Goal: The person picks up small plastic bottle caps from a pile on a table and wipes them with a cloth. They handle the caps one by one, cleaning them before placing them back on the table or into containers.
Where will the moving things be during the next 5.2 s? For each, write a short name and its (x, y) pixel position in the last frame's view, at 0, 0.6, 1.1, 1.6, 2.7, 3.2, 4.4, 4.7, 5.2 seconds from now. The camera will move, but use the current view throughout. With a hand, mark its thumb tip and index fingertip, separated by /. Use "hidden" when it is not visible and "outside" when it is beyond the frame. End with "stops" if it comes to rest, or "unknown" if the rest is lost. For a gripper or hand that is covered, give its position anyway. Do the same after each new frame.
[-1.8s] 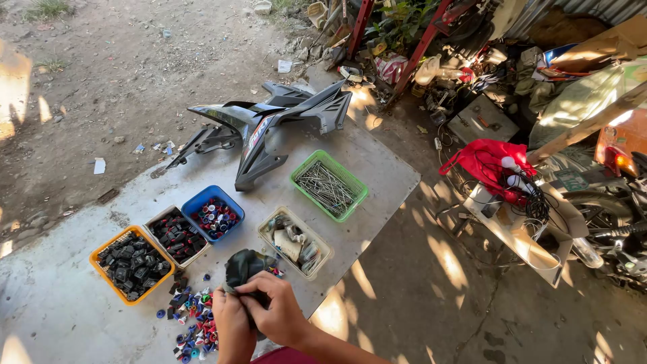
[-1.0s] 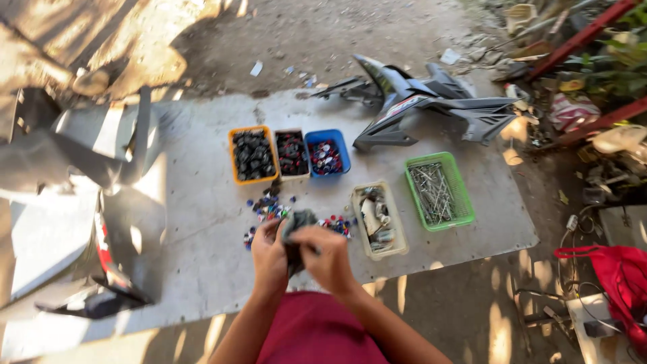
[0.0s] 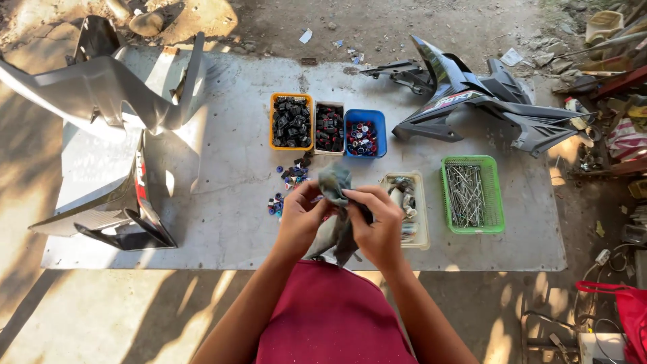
grey-green cloth: (336, 210) (336, 207) (315, 235) (300, 208) (297, 200) (300, 198) (423, 235) (424, 221) (377, 210)
black plastic switch: hidden hidden (300, 213) (264, 129) hidden hidden hidden hidden hidden
black switch with red button: hidden hidden hidden (280, 175) (280, 175) (276, 165) (373, 200) (410, 213) (369, 189)
left hand: (336, 197)/(333, 184) (339, 211)/(334, 195) (308, 214)/(305, 203) (269, 130)/(263, 126) (271, 171)/(269, 165) (282, 166)/(279, 162) (412, 224)/(420, 224) (405, 212)/(412, 211) (370, 195)/(370, 182)
right hand: (346, 202)/(341, 193) (347, 203)/(339, 193) (319, 223)/(322, 231) (333, 194)/(340, 194) (316, 193)/(330, 179) (317, 195)/(321, 187) (432, 226)/(435, 220) (433, 210)/(432, 204) (378, 198)/(377, 191)

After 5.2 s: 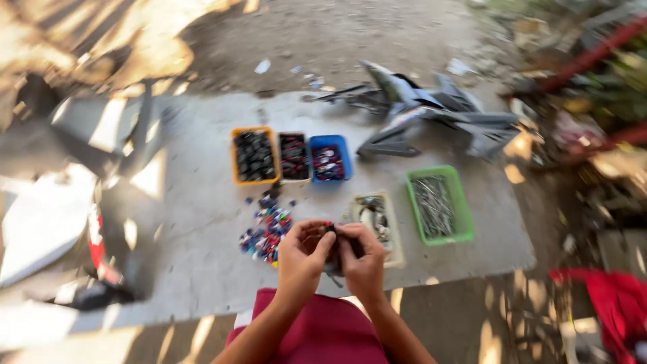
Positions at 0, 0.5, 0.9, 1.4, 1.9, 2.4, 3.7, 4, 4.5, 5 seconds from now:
grey-green cloth: (339, 253) (319, 252) (329, 252) (331, 251) (319, 263) (314, 262) (297, 239) (288, 242) (287, 238) (279, 231)
black switch with red button: (329, 231) (312, 233) (316, 237) (316, 237) (301, 244) (292, 256) hidden hidden hidden hidden
left hand: (329, 238)/(328, 224) (313, 240)/(310, 227) (313, 241)/(317, 227) (319, 250)/(309, 225) (306, 253)/(307, 236) (295, 268)/(296, 236) (264, 200)/(264, 200) (269, 196)/(261, 190) (269, 202)/(265, 198) (271, 232)/(278, 220)
right hand: (339, 240)/(336, 233) (317, 229)/(313, 227) (333, 222)/(331, 220) (341, 226)/(335, 225) (327, 234)/(321, 230) (323, 234)/(318, 235) (319, 224)/(316, 210) (313, 228)/(303, 216) (304, 222)/(309, 216) (279, 236)/(277, 231)

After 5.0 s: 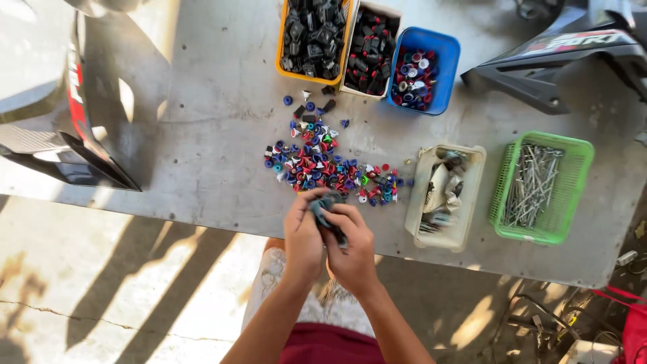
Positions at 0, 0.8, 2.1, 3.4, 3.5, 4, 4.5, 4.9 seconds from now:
grey-green cloth: (328, 214) (346, 258) (363, 236) outside outside outside outside outside
left hand: (314, 207)/(330, 192) (293, 213)/(296, 220) (358, 233)/(362, 220) (391, 324)/(390, 308) (388, 316)/(389, 310) (388, 328)/(393, 326) (394, 320)/(398, 324) (399, 328)/(401, 302)
right hand: (325, 224)/(324, 217) (392, 249)/(390, 244) (369, 236)/(370, 228) (437, 360)/outside outside (421, 361)/outside (440, 352)/outside outside

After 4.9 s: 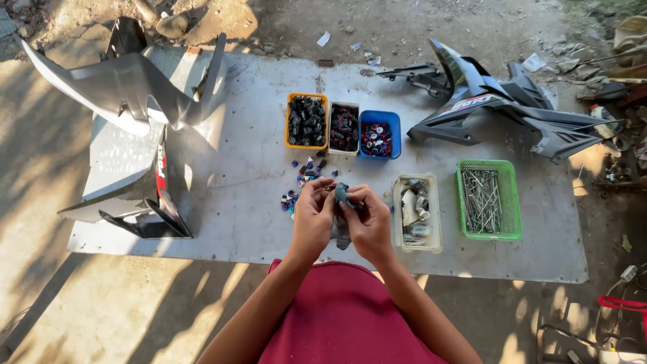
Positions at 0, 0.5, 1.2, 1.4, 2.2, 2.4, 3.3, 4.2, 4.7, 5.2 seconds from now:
grey-green cloth: (343, 210) (339, 190) (339, 199) (336, 208) (341, 208) (339, 209) (346, 202) (344, 205) (347, 203) (340, 193)
left hand: (335, 190)/(336, 183) (330, 204)/(340, 202) (326, 177)/(342, 188) (308, 178)/(327, 185) (321, 177)/(344, 181) (310, 169)/(334, 174) (324, 173)/(350, 175) (325, 174)/(326, 146) (338, 189)/(341, 190) (320, 178)/(319, 175)
right hand: (342, 202)/(345, 204) (352, 187)/(352, 191) (332, 199)/(329, 193) (327, 202)/(325, 203) (335, 202)/(328, 200) (329, 208)/(324, 207) (340, 194)/(335, 191) (338, 191)/(337, 195) (337, 200)/(344, 195) (345, 178)/(341, 174)

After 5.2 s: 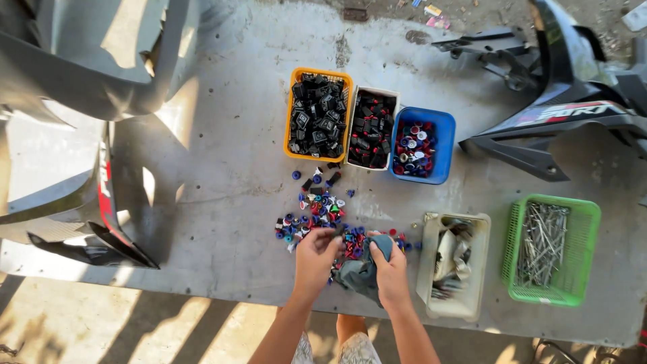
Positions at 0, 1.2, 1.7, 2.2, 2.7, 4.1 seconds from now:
grey-green cloth: (364, 268) (352, 247) (353, 252) (352, 257) (352, 317) outside
small red cap: hidden hidden hidden hidden (333, 294) outside
left hand: (338, 242)/(336, 232) (319, 227)/(317, 208) (304, 216)/(305, 205) (313, 210)/(314, 210) (336, 311)/(336, 300) outside
right hand: (373, 246)/(367, 234) (368, 221)/(367, 212) (371, 236)/(372, 225) (367, 245)/(368, 237) (348, 320)/(350, 314) outside

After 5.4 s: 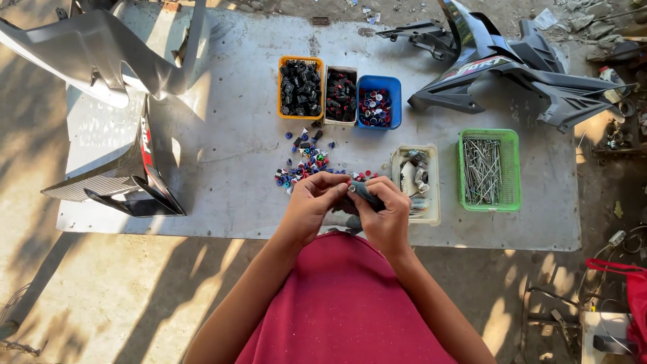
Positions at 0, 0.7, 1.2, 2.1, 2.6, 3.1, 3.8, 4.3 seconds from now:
grey-green cloth: (364, 200) (360, 221) (355, 227) (361, 193) (362, 192) (379, 172) (352, 214) (358, 188)
small red cap: hidden hidden hidden hidden hidden (373, 151) (356, 161) (340, 171)
left hand: (349, 186)/(349, 179) (350, 205)/(353, 191) (343, 193)/(342, 186) (370, 146)/(367, 144) (367, 181)/(364, 175) (371, 154)/(371, 151) (353, 188)/(344, 196) (338, 184)/(336, 176)
right hand: (346, 189)/(358, 199) (354, 204)/(352, 213) (360, 196)/(360, 224) (383, 177)/(379, 175) (380, 182)/(383, 177) (377, 174)/(379, 162) (356, 195)/(356, 191) (367, 186)/(364, 170)

